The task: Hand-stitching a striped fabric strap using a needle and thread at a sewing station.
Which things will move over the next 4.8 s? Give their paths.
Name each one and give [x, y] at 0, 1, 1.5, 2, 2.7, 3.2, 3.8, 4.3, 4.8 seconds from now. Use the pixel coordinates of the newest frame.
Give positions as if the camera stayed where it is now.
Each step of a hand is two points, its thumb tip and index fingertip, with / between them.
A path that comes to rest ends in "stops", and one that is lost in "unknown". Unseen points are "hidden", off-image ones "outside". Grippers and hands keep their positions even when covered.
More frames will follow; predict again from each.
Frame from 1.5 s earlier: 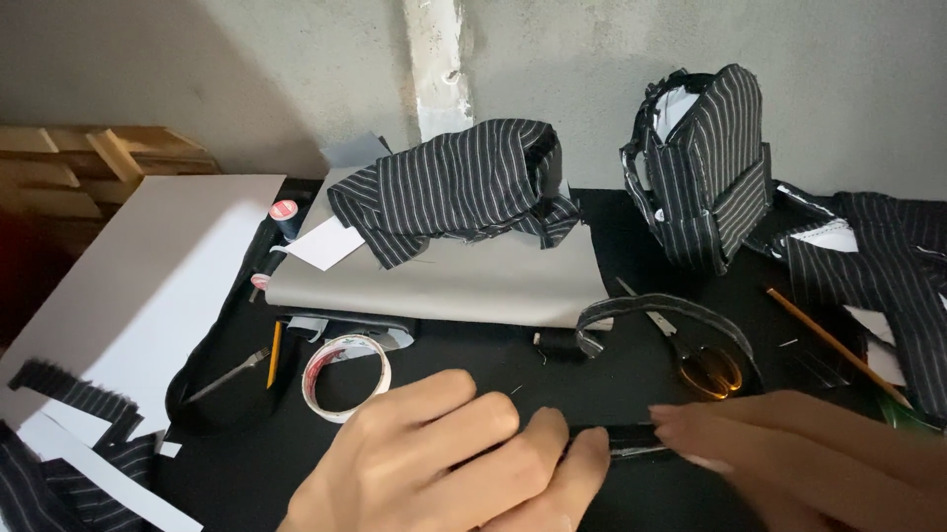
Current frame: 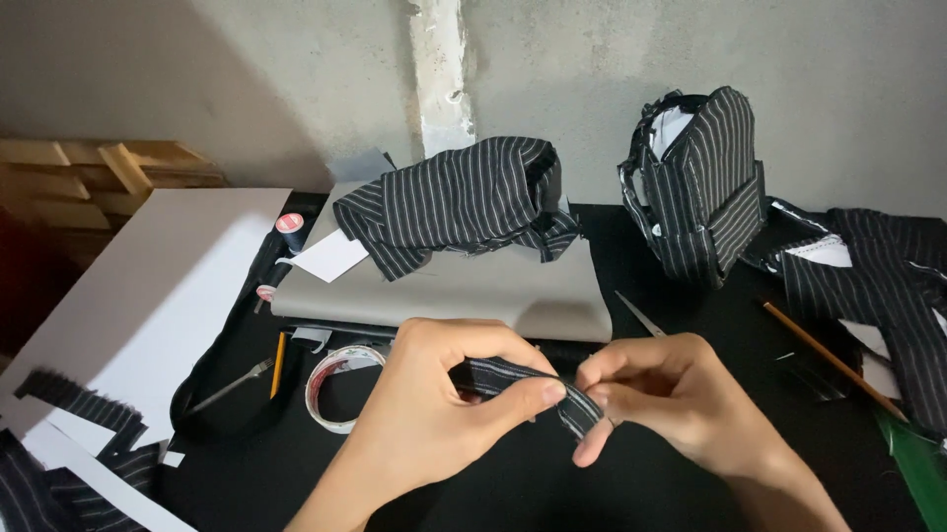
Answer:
striped fabric strap: [570, 402] [555, 377] [533, 346] [534, 353] [574, 399] [584, 411] [582, 411] [596, 381] [589, 390]
sewing needle with thread: hidden hidden hidden hidden hidden [602, 415] [599, 414] [584, 389] [579, 378]
left hand: [559, 382]/[560, 385] [552, 363]/[544, 389] [509, 333]/[506, 351] [518, 342]/[509, 356] [563, 389]/[556, 389] [555, 398]/[545, 419] [555, 389]/[535, 425] [573, 394]/[546, 416] [582, 403]/[572, 437]
right hand: [588, 392]/[575, 407] [566, 366]/[558, 373] unknown

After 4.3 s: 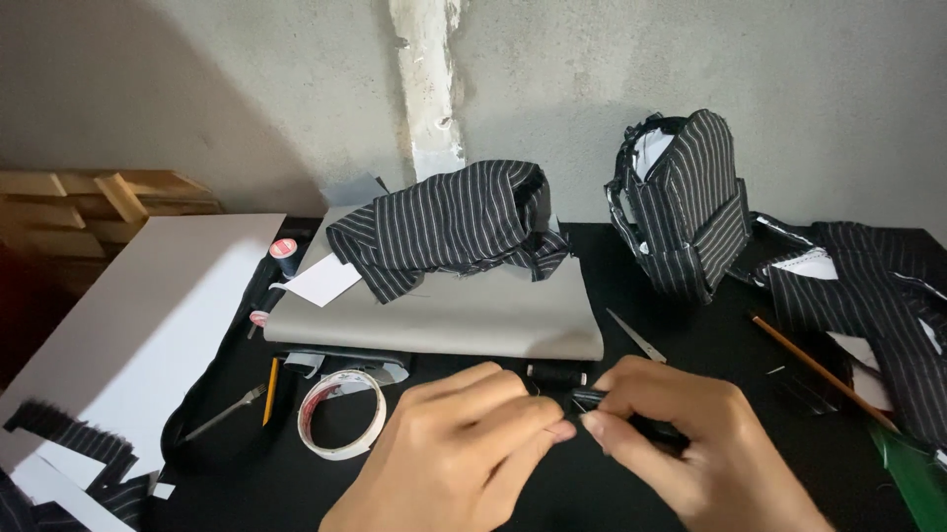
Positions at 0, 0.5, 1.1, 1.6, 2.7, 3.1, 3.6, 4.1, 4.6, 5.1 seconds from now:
striped fabric strap: [589, 400] [582, 409] [572, 394] [583, 404] [563, 384] [567, 385] [555, 390] [546, 348] stops
sewing needle with thread: [579, 408] [573, 397] [566, 384] hidden hidden hidden hidden hidden hidden hidden
left hand: [566, 415]/[539, 438] [573, 424]/[564, 459] [558, 391]/[538, 411] [576, 415]/[554, 442] [525, 374]/[521, 399] [543, 396]/[537, 383] [528, 392]/[511, 423] [511, 358]/[494, 397] [502, 352]/[481, 391] [502, 351]/[481, 389]
right hand: [592, 421]/[609, 451] [598, 408]/[588, 409] [582, 427]/[578, 404] [588, 415]/[585, 430] [606, 409]/[593, 371] [603, 407]/[583, 377] [590, 407]/[573, 384] [592, 405]/[578, 336] outside [577, 512]/[590, 520]

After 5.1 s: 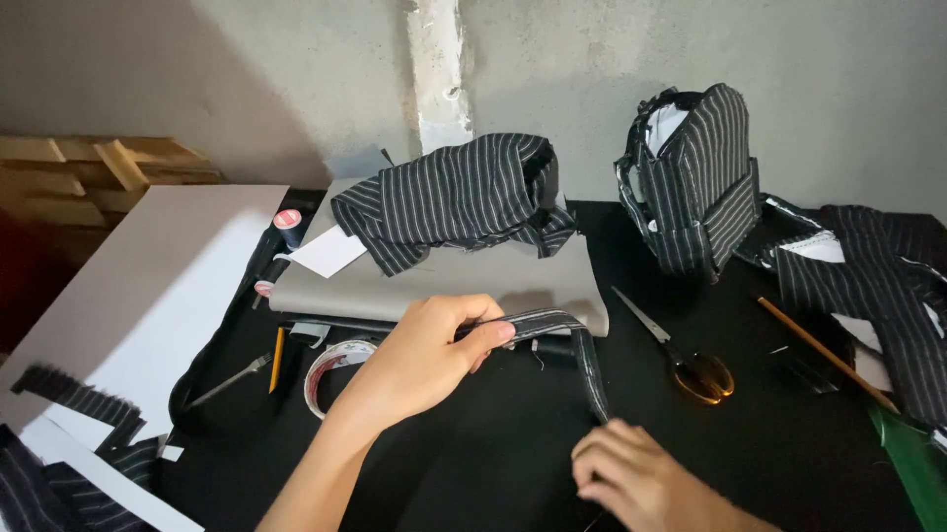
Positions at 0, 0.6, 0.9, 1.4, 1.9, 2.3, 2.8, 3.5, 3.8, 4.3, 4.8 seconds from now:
striped fabric strap: [553, 322] [553, 322] [555, 329] [570, 365] [572, 395] [571, 394] [574, 397] [584, 395] [587, 395] [598, 443] [594, 374]
sewing needle with thread: hidden hidden hidden [594, 364] [587, 382] [581, 396] [580, 397] [589, 392] [591, 392] hidden hidden
left hand: [508, 324]/[486, 362] [509, 324]/[496, 360] [520, 332]/[503, 368] [543, 368]/[533, 390] [549, 387]/[520, 425] [547, 388]/[520, 422] [552, 390]/[518, 431] [565, 395]/[526, 426] [567, 397]/[533, 426] [584, 419]/[552, 459] [578, 400]/[564, 435]
right hand: [577, 485]/[589, 492] [584, 516]/[595, 512] [612, 437]/[585, 405] [621, 356]/[613, 369] [594, 379]/[648, 432] [595, 383]/[647, 434] [598, 389]/[651, 434] [605, 381]/[645, 435] [608, 381]/[649, 435] [590, 371]/[612, 423] [607, 362]/[606, 413]

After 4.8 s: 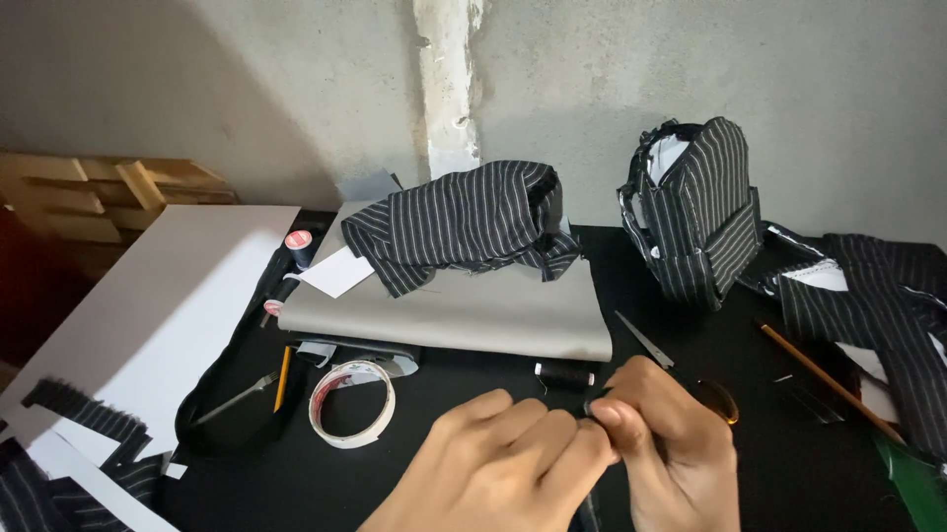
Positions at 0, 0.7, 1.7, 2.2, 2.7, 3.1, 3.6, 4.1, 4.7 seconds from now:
striped fabric strap: [595, 405] [583, 385] [606, 460] [611, 477] [613, 474] [620, 457] [603, 438] [608, 433] [617, 444]
sewing needle with thread: hidden hidden [635, 442] [628, 483] [622, 481] [616, 465] [589, 422] [590, 419] [604, 424]
left hand: [579, 431]/[565, 466] [567, 397]/[560, 402] [589, 453]/[589, 472] [589, 472]/[576, 490] [590, 473]/[575, 488] [592, 461]/[549, 485] [578, 420]/[551, 450] [572, 417]/[532, 470] [575, 430]/[581, 443]
right hand: [607, 393]/[607, 444] [630, 395]/[600, 416] [658, 446]/[677, 510] [639, 491]/outside [628, 493]/outside [630, 474]/[698, 515] [615, 463]/[609, 492] [587, 488]/[602, 476] [619, 422]/[592, 419]

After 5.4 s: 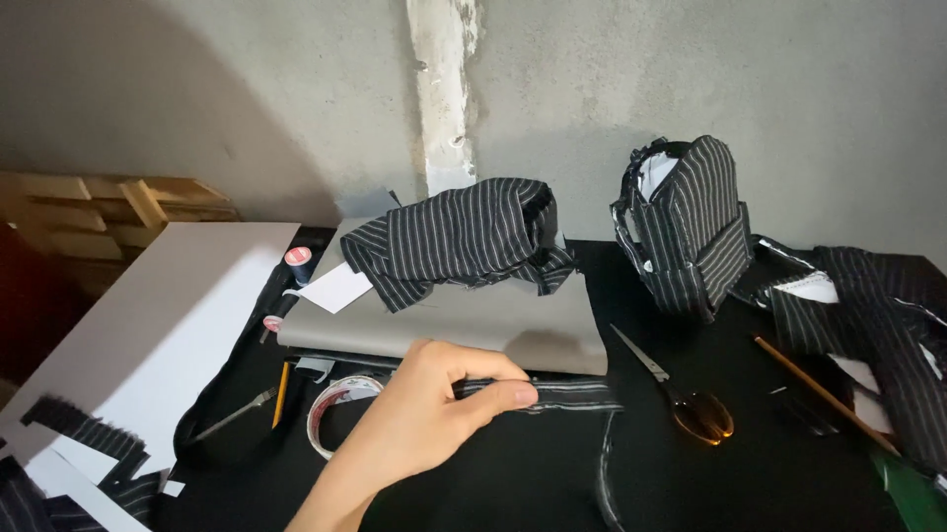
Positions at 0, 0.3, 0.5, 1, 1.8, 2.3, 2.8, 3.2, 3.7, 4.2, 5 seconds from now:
striped fabric strap: [571, 395] [568, 397] [574, 405] [592, 425] [583, 431] [589, 411] [610, 445] [614, 471] [612, 464] [603, 464] [591, 464]
left hand: [535, 389]/[524, 418] [527, 389]/[515, 417] [534, 394]/[519, 423] [562, 427]/[552, 439] [556, 429]/[544, 436] [551, 414]/[557, 401] [564, 420]/[575, 436] [560, 436]/[589, 451] [566, 429]/[582, 449] [594, 437]/[579, 446] [579, 438]/[575, 443]

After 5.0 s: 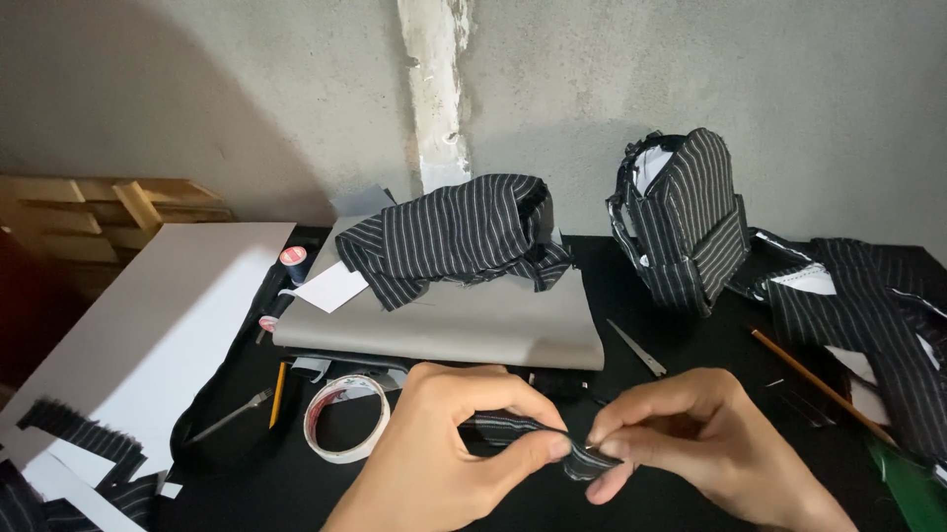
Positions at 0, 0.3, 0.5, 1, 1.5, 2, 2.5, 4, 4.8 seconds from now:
right hand: [604, 442]/[584, 445] [595, 445]/[583, 447] [592, 447]/[579, 451] [589, 430]/[572, 434] [589, 439]/[576, 448] [580, 435]/[566, 442] [586, 434]/[570, 447] [589, 435]/[584, 454] [577, 428]/[571, 443]

